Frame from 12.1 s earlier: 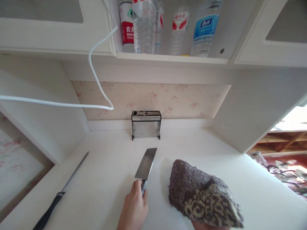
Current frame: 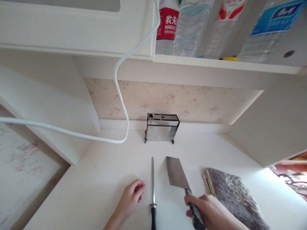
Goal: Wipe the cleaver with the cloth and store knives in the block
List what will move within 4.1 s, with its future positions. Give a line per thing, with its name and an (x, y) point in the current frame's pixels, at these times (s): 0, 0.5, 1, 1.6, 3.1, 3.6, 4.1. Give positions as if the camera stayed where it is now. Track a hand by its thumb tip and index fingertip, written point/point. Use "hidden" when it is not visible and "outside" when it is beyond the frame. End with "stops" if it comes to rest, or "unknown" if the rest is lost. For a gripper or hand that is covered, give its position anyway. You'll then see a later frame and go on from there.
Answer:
steel cleaver with dark handle: (182, 182) (205, 135) (183, 106) (180, 106) (177, 117) stops
honing steel with black handle: (153, 202) (153, 202) (153, 202) (153, 202) (153, 197) (152, 128) (158, 99)
left hand: (144, 187)/(145, 189) (145, 188)/(147, 190) (144, 186)/(145, 188) (144, 186)/(145, 188) (158, 216)/(153, 218) (158, 127)/(153, 125) (161, 93)/(157, 92)
right hand: (193, 211)/(189, 210) (212, 138)/(213, 134) (189, 99)/(190, 100) (183, 95)/(186, 98) (180, 180)/(176, 180) stops

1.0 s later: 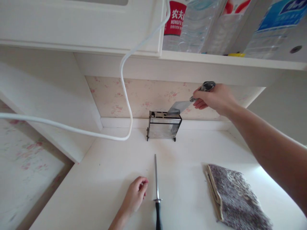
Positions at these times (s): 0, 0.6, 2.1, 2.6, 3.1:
steel cleaver with dark handle: (187, 103) (183, 103) (179, 114) stops
honing steel with black handle: (158, 198) (158, 198) (157, 192) (156, 126) (162, 97)
left hand: (148, 182)/(149, 184) (148, 183)/(150, 184) (163, 211)/(158, 213) (163, 125)/(158, 123) (165, 90)/(161, 89)
right hand: (194, 96)/(194, 97) (187, 92)/(190, 96) (183, 176)/(179, 176) stops

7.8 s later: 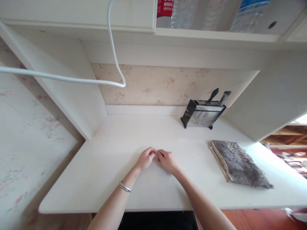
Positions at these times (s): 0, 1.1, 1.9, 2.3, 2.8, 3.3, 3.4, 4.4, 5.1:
left hand: (156, 155)/(157, 154) (156, 156)/(156, 155) (156, 157)/(158, 156) (156, 157)/(159, 159) (155, 159)/(158, 162) (155, 158)/(159, 161) stops
right hand: (159, 153)/(157, 157) (158, 157)/(154, 159) (158, 157)/(156, 160) (158, 158)/(155, 158) (158, 158)/(155, 158) (158, 158)/(155, 158) (158, 157)/(155, 158) (158, 158)/(155, 158) (156, 161)/(156, 165)

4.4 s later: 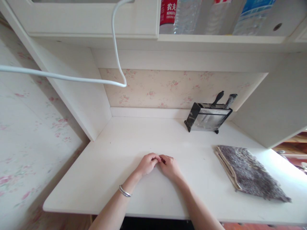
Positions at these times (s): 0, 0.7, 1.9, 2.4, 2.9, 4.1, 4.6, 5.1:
steel cleaver with dark handle: (228, 103) (228, 103) (228, 103) (230, 104) (216, 105) (169, 106) stops
honing steel with black handle: (214, 104) (214, 104) (214, 104) (214, 104) (200, 104) (157, 106) (158, 105) (160, 79)
black and steel knife block: (208, 118) (208, 118) (210, 111) (210, 116) (198, 114) (158, 116) stops
left hand: (158, 160)/(161, 163) (156, 160)/(160, 162) (202, 119)/(197, 113) (205, 115)/(201, 107) (186, 119)/(185, 106) (148, 109)/(147, 107) (162, 98)/(159, 101) (165, 70)/(162, 72)
right hand: (161, 161)/(157, 161) (159, 164)/(158, 168) (232, 113)/(233, 111) (226, 111)/(226, 112) (212, 114)/(214, 111) (173, 143)/(173, 144) (181, 145)/(181, 145) (178, 146)/(178, 146)

